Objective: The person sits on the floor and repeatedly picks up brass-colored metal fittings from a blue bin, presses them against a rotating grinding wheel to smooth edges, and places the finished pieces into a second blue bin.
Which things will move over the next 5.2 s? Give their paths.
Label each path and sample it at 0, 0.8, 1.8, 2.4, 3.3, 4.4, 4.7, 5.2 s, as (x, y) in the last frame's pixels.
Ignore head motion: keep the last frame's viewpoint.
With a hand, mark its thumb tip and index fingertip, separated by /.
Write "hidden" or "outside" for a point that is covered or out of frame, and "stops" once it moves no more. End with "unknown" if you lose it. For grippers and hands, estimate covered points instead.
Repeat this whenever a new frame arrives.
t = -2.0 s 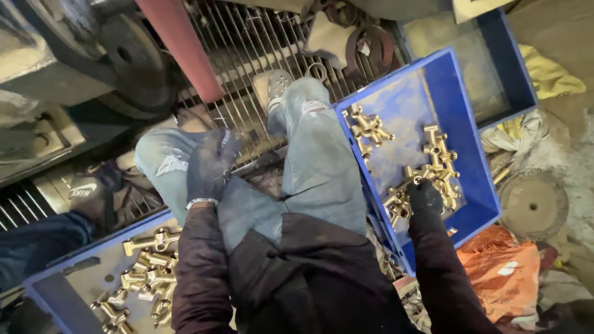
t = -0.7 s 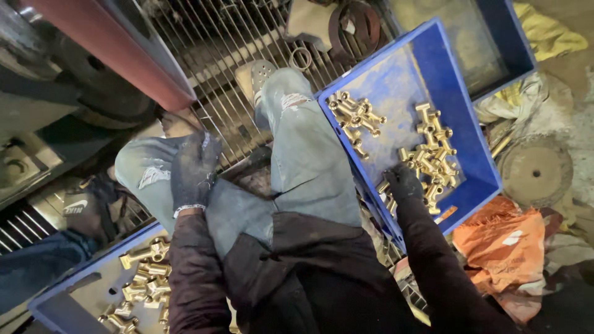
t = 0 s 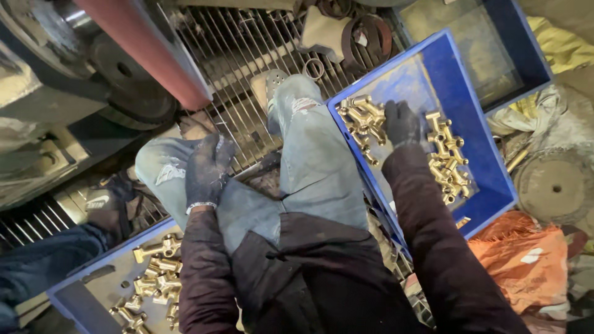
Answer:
brass fitting: hidden (402, 206) (387, 141) hidden hidden hidden hidden hidden
brass fitting: hidden hidden hidden hidden hidden hidden (428, 167) (384, 122)
right hand: (388, 107)/(390, 107) (410, 127)/(408, 129) (377, 150)/(390, 138) (393, 109)/(400, 100) (405, 188)/(429, 179) (401, 167)/(399, 169) (421, 157)/(429, 154) (382, 135)/(398, 127)

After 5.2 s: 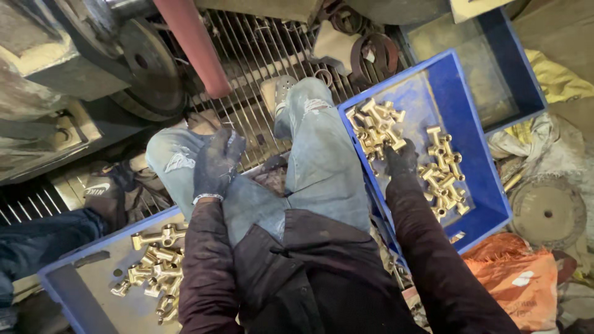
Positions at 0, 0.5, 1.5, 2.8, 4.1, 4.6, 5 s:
brass fitting: hidden hidden hidden (451, 154) (417, 155) (418, 123) (392, 108)
right hand: (385, 145)/(400, 138) (402, 141)/(409, 133) (424, 147)/(445, 137) (401, 118)/(413, 104) (407, 161)/(411, 151) (413, 130)/(421, 119) (394, 114)/(400, 93)

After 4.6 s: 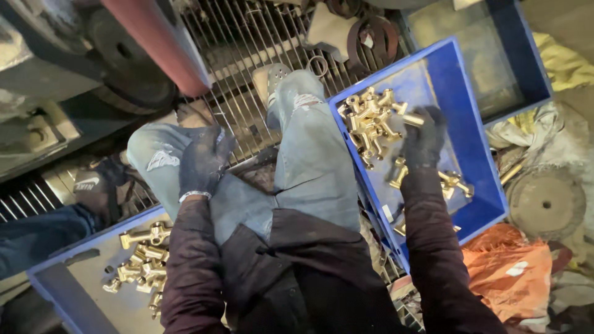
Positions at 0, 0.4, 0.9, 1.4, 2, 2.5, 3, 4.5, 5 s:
brass fitting: hidden hidden (410, 165) (406, 166) (407, 113) stops
brass fitting: (410, 118) (383, 102) hidden hidden hidden hidden hidden hidden hidden
brass fitting: hidden hidden hidden hidden hidden (407, 218) (407, 218) (409, 192) (409, 187)
right hand: (406, 124)/(414, 113) (386, 108)/(393, 85) (396, 162)/(413, 159) (402, 157)/(410, 158) (405, 129)/(412, 123) (423, 179)/(440, 169) (410, 176)/(415, 169) (394, 190)/(405, 178) (428, 165)/(434, 160)

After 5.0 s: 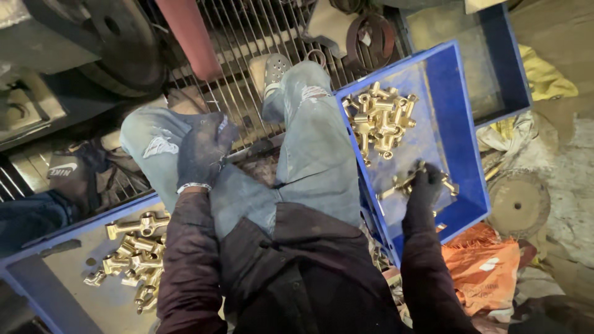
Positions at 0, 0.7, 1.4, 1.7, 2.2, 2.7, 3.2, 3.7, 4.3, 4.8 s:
brass fitting: (447, 183) (447, 183) (447, 183) (447, 183) (447, 183) (447, 183) (426, 168) (396, 165) (393, 173) (399, 122)
brass fitting: hidden hidden (400, 185) (394, 167) (387, 145) hidden hidden hidden hidden hidden
right hand: (419, 165)/(425, 160) (418, 122)/(427, 114) (387, 192)/(408, 186) (384, 173)/(395, 169) (385, 151)/(398, 137) (409, 157)/(422, 150) (416, 169)/(423, 161) (385, 164)/(397, 162) (388, 163)/(388, 166) (424, 113)/(411, 96)

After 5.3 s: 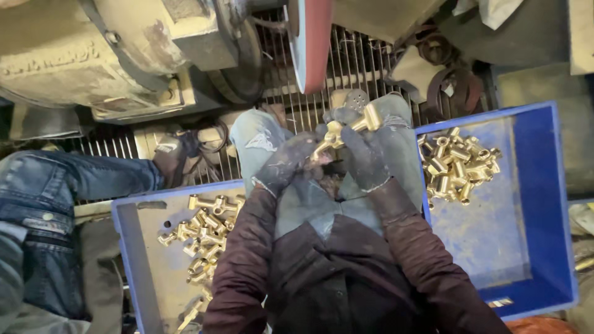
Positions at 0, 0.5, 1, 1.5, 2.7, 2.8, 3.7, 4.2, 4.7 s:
brass fitting: (342, 133) (334, 175) (326, 172) (308, 160) (333, 99) (331, 99) (328, 98) (332, 111) (316, 103)
left hand: (311, 141)/(322, 139) (300, 135)/(307, 122) (297, 139)/(307, 135) (279, 124)/(290, 129) (297, 95)/(299, 93) (294, 95)/(297, 94) (288, 99)/(301, 102) (296, 108)/(299, 112) (286, 108)/(288, 102)
right hand: (349, 130)/(340, 117) (351, 136)/(325, 144) (323, 144)/(296, 151) (334, 131)/(324, 140) (366, 90)/(355, 87) (358, 91)/(351, 87) (361, 81)/(353, 96) (360, 102)/(356, 112) (346, 93)/(340, 87)

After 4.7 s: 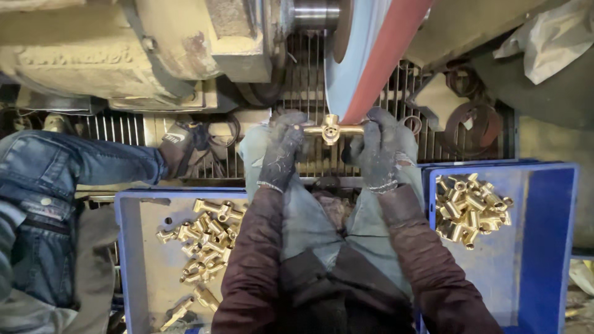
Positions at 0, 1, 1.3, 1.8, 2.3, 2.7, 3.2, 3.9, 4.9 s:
brass fitting: (331, 130) (329, 121) (323, 127) (344, 133) (342, 124) (348, 135) (328, 126) (331, 141) (346, 128)
left hand: (298, 128)/(301, 120) (295, 113)/(301, 120) (310, 134)/(314, 135) (308, 130)/(315, 135) (304, 115)/(311, 114) (311, 120)/(320, 128) (296, 125)/(300, 121) (297, 141)/(304, 135) (313, 119)/(319, 120)
right hand: (364, 123)/(359, 115) (360, 117)/(353, 123) (350, 116)/(344, 123) (380, 131)/(372, 139) (371, 125)/(364, 125) (371, 142)/(370, 139) (360, 121)/(353, 123) (358, 140)/(351, 140) (371, 138)/(372, 134)

